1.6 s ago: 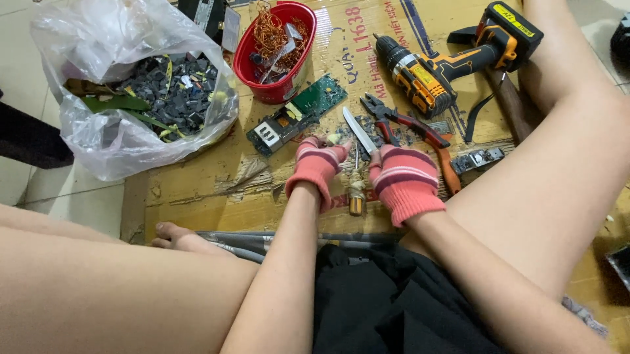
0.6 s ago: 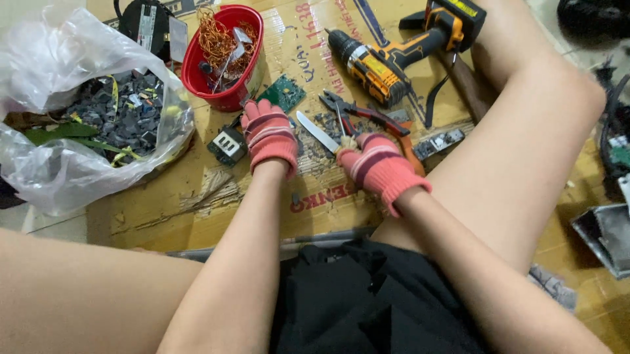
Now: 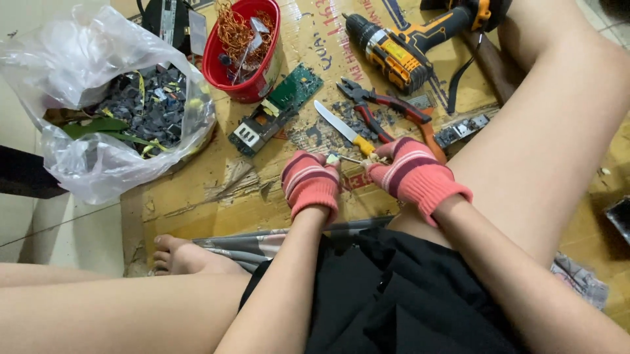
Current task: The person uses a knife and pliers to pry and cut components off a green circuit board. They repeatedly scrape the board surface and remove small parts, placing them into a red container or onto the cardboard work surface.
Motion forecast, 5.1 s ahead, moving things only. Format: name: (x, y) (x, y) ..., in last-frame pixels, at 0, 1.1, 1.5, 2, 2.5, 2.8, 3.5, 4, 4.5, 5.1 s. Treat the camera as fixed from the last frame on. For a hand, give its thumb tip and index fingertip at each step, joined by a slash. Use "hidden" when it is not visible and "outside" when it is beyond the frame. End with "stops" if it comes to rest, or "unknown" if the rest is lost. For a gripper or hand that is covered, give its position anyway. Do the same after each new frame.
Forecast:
red and black pliers: (376, 104) (376, 104) (376, 104) (376, 104) (376, 104) (376, 104) (376, 104) (376, 104) (348, 119) (362, 114)
small screwdriver with taped handle: (368, 162) (355, 158) (352, 157) (348, 155) (343, 152) (343, 156) (341, 155) (338, 153) (286, 203) (286, 203)
small board piece with yellow transformer: (333, 159) hidden hidden hidden hidden hidden hidden hidden (336, 166) (324, 121)
left hand: (315, 176)/(307, 165) (325, 178)/(316, 165) (329, 176)/(320, 163) (329, 174)/(319, 162) (330, 172)/(319, 160) (330, 171)/(318, 158) (332, 169)/(319, 156) (339, 161)/(326, 149) (341, 160)/(327, 150) (317, 117)/(311, 113)
right hand: (374, 170)/(377, 157) (358, 164)/(358, 154) (361, 168)/(363, 156) (350, 190)/(349, 192) (376, 147)/(364, 131) (374, 155)/(367, 141) (343, 190)/(341, 187) (358, 161)/(364, 142) (353, 128)/(363, 124) (380, 135)/(379, 112)

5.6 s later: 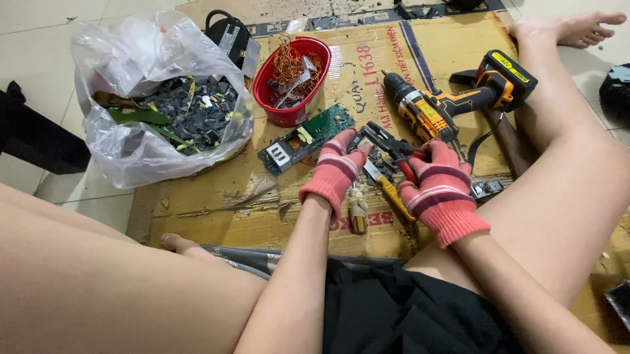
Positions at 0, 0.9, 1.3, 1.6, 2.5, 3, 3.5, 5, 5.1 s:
red and black pliers: (404, 156) (399, 176) (388, 188) (384, 177) (394, 160) (393, 159) (392, 162) (332, 102) (326, 98)
left hand: (371, 141)/(354, 130) (376, 139)/(364, 124) (369, 147)/(359, 137) (366, 139)/(362, 136) (336, 119)/(346, 147) (341, 116)/(350, 146) (338, 121)/(347, 153) (305, 135)/(307, 148) (309, 138)/(307, 150)
right hand: (405, 186)/(411, 175) (403, 197)/(390, 199) (381, 200)/(374, 201) (391, 206)/(388, 202) (387, 187)/(379, 171) (404, 182)/(407, 166) (400, 183)/(398, 168) (334, 114)/(334, 126) (325, 109)/(325, 122)

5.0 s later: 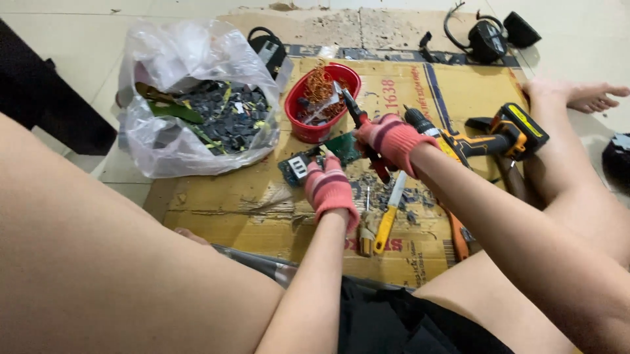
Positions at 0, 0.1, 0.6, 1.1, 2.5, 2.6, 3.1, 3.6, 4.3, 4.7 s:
red and black pliers: (362, 124) (357, 120) (360, 109) (406, 165) (425, 185) stops
small screwdriver with taped handle: (366, 225) (366, 225) (366, 225) (366, 225) (408, 225) (410, 233) (408, 239) (403, 233) (405, 219) (401, 218)
small board piece with yellow transformer: hidden hidden hidden (352, 171) (359, 227) (362, 229) (364, 222) (362, 215) (356, 217) (354, 219)
left hand: (330, 151)/(327, 163) (332, 154)/(326, 164) (336, 149)/(325, 157) (361, 169)/(346, 167) (360, 229)/(358, 217) (360, 231)/(359, 219) (369, 237)/(362, 227) (365, 239)/(358, 228) (358, 231)/(354, 217) (357, 229)/(355, 216)
right hand: (362, 135)/(359, 146) (353, 130)/(351, 141) (360, 118)/(363, 128) (403, 174)/(416, 179) (415, 237)/(414, 222) (417, 246)/(411, 228) (411, 247)/(410, 235) (405, 243)/(402, 231) (417, 222)/(407, 214) (408, 220)/(401, 212)

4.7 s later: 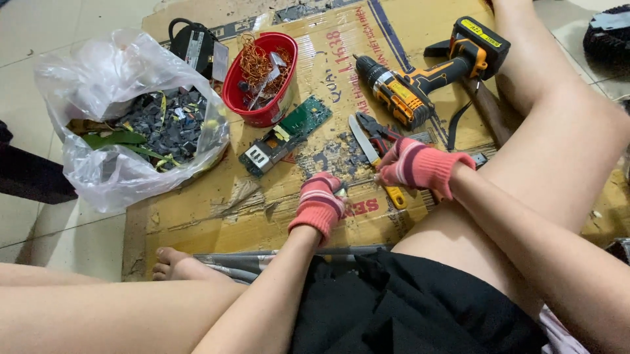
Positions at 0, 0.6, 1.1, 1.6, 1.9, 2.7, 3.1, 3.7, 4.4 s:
yellow-handled knife: (377, 162) (377, 162) (377, 162) (377, 162) (377, 162) (377, 162) (377, 162) (377, 162) (361, 163)
small screwdriver with taped handle: (379, 178) (371, 188) (363, 199) (370, 197) (369, 187) (350, 196) (360, 188) (373, 178) hidden
small board piece with yellow transformer: (341, 191) (340, 190) (343, 188) (343, 189) (346, 190) (343, 186) (344, 191) (344, 168) (337, 141)
left hand: (345, 200)/(341, 187) (342, 198)/(341, 187) (345, 196)/(341, 185) (346, 195)/(341, 183) (349, 199)/(343, 186) (347, 195)/(347, 183) (348, 183)/(344, 172) (349, 172)/(337, 164) (344, 147)/(327, 140)
right hand: (385, 178)/(379, 171) (368, 196)/(370, 187) (369, 210)/(368, 202) (368, 205)/(370, 190) (370, 200)/(373, 188) (353, 200)/(362, 188) (346, 207)/(356, 194) (380, 186)/(383, 170) (364, 166)/(366, 154)

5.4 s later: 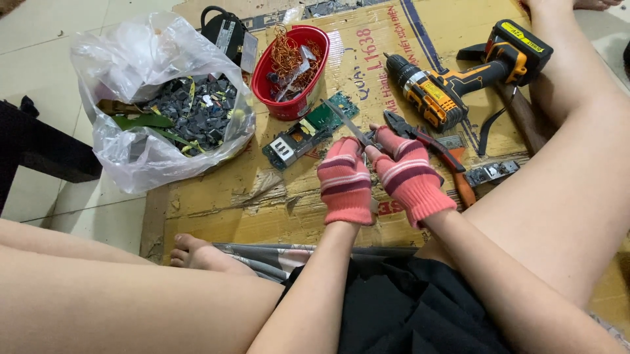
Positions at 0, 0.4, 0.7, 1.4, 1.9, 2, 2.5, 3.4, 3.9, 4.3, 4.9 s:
yellow-handled knife: (366, 143) (376, 142) (406, 161) (360, 151) (357, 159) (357, 159) (364, 147) (376, 155) (382, 151) (382, 156) (378, 143)
small board piece with yellow transformer: (363, 144) (371, 151) (367, 141) (348, 151) (352, 152) (353, 151) (356, 155) (349, 139) (357, 119) (356, 111) (368, 123)
left hand: (356, 155)/(365, 142) (359, 149)/(362, 138) (361, 147)/(359, 137) (339, 139)/(343, 137) (340, 137)/(349, 139) (341, 137)/(351, 140) (349, 134)/(363, 143) (321, 118)/(342, 121) (360, 111)/(364, 103) (349, 114)/(365, 108) (355, 117)/(368, 121)
right hand: (368, 150)/(370, 131) (377, 144)/(379, 134) (399, 129)/(389, 133) (365, 159)/(359, 130) (356, 165)/(349, 134) (356, 165)/(349, 134) (362, 158)/(359, 140) (375, 141)/(357, 139) (383, 130)/(366, 137) (377, 132)/(378, 107) (375, 145)/(383, 97)

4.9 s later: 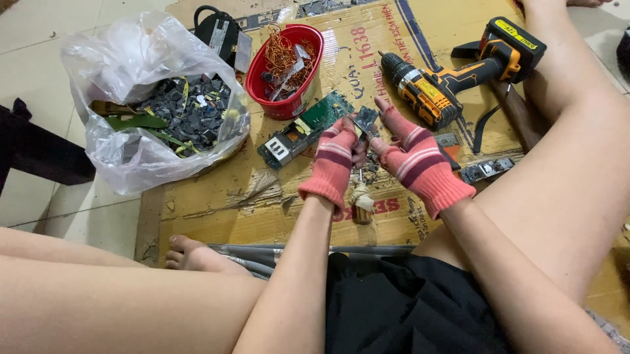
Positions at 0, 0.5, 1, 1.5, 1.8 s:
small board piece with yellow transformer: (363, 122) (360, 124) (359, 130) stops
left hand: (350, 116)/(363, 120) (341, 120)/(350, 123) (351, 123)/(353, 129) (349, 130)/(355, 139) (347, 126)/(352, 141)
right hand: (370, 144)/(377, 95) (368, 146)/(370, 111) (364, 144)/(363, 120) (360, 149)/(360, 121) (359, 147)/(357, 130)

